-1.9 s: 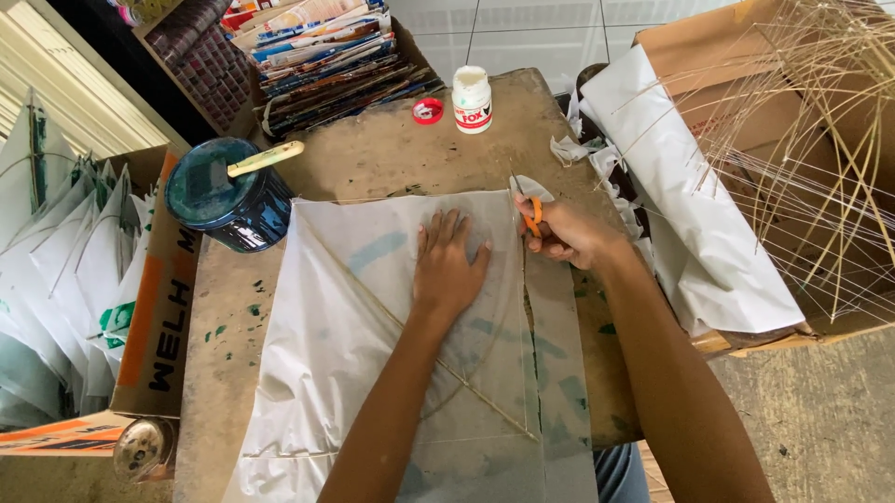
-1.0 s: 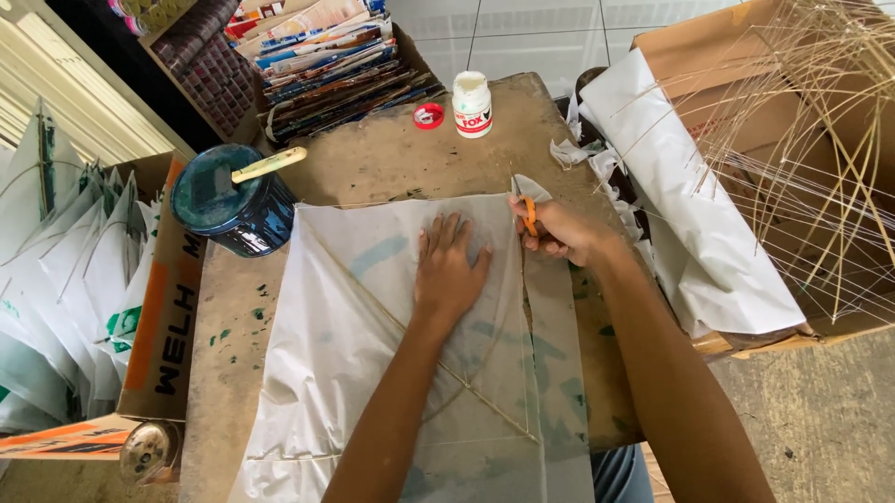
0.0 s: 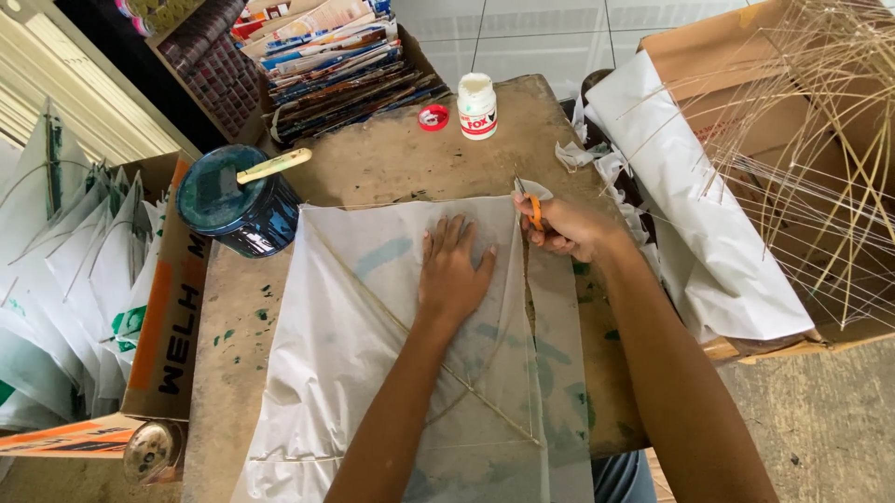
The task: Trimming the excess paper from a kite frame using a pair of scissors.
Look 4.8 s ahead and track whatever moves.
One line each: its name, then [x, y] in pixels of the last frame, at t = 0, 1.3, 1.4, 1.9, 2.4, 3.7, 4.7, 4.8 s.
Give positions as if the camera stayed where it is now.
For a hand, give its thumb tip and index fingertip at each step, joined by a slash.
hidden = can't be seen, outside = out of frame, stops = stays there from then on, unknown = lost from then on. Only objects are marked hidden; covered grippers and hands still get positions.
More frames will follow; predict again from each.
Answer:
orange-handled scissors: [531, 205] [530, 192] [530, 193] [529, 191] [520, 201] [518, 191] [526, 184] [525, 183]
left hand: [493, 245]/[473, 223] [493, 246]/[474, 224] [493, 247]/[474, 224] [494, 247]/[475, 224] [481, 227]/[467, 214] [480, 220]/[466, 208] [482, 201]/[466, 193] [482, 201]/[467, 194]
right hand: [516, 201]/[525, 224] [515, 184]/[522, 212] [514, 186]/[522, 212] [515, 184]/[520, 211] [507, 195]/[516, 222] [500, 184]/[512, 213] [515, 178]/[522, 203] [515, 175]/[522, 203]

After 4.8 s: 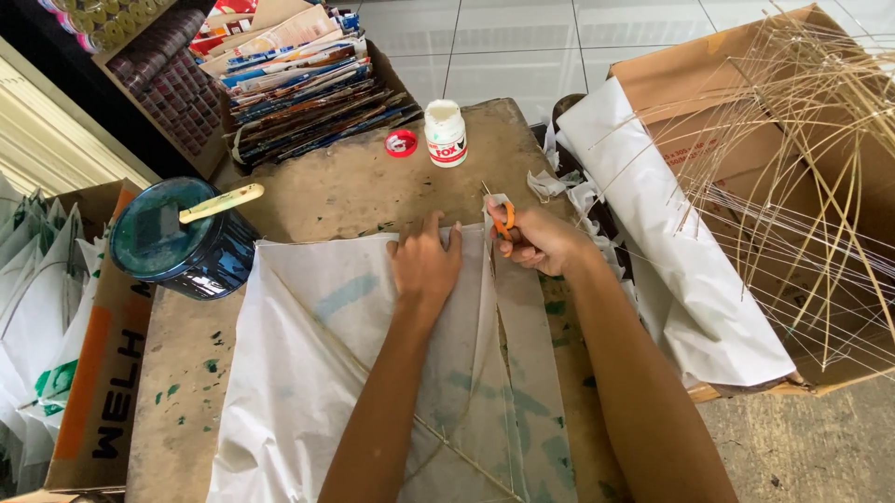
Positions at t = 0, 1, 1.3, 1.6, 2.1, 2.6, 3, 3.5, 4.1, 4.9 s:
orange-handled scissors: [501, 211] [509, 219] [506, 257] [552, 252] [559, 274] [552, 255] [558, 259] [545, 247] [567, 236] [562, 239]
white paper kite with bamboo frame: [371, 390] [367, 395] [377, 379] [377, 368] [368, 381] stops
translucent white paper strip: [531, 359] [535, 374] [546, 427] stops
left hand: [457, 227]/[441, 219] [445, 233]/[434, 219] [452, 262]/[446, 241] [467, 304]/[446, 275] [462, 313]/[437, 281] [498, 325]/[480, 301] [494, 315]/[487, 291] [485, 316]/[477, 281] [488, 326]/[489, 295] [490, 323]/[485, 284]
right hand: [489, 204]/[498, 231] [496, 211]/[496, 243] [488, 268]/[489, 271] [528, 266]/[525, 266] [538, 291]/[528, 280] [543, 285]/[559, 254] [531, 273]/[545, 265] [512, 275]/[534, 256] [536, 249]/[543, 232] [530, 254]/[545, 227]

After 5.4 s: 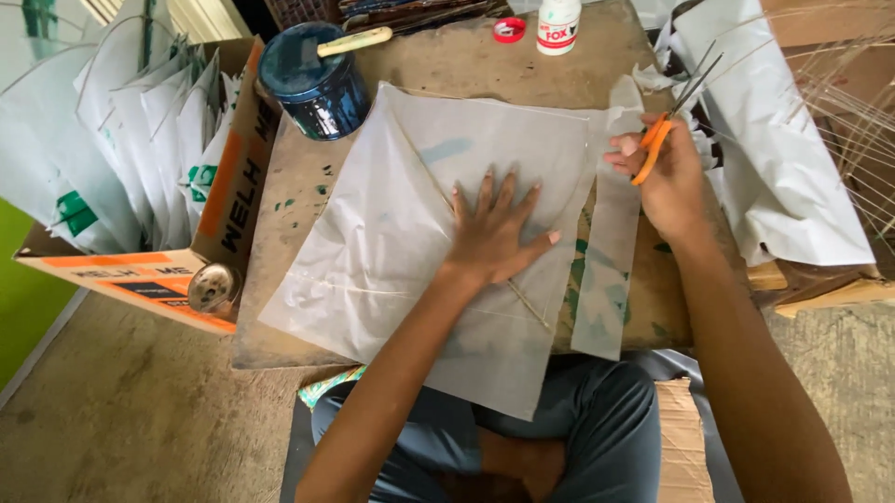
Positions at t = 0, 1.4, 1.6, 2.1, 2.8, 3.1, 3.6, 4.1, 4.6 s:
orange-handled scissors: [663, 126] [696, 118] [647, 132] [608, 148] [613, 150] [607, 147] [581, 178] [553, 183] [565, 176]
white paper kite with bamboo frame: [441, 245] [463, 222] [462, 222] [487, 211] [499, 201] [503, 197] [512, 189] [514, 176] [515, 189]
left hand: [557, 231]/[535, 187] [527, 234]/[511, 178] [522, 214]/[499, 168] [539, 230]/[528, 177] unknown
right hand: [628, 139]/[643, 118] [657, 140]/[662, 113] [622, 152]/[625, 123] [583, 180]/[582, 145] [579, 181]/[580, 146] [573, 182]/[574, 146] [560, 194]/[551, 187] [537, 204]/[532, 188] [538, 208]/[549, 172]

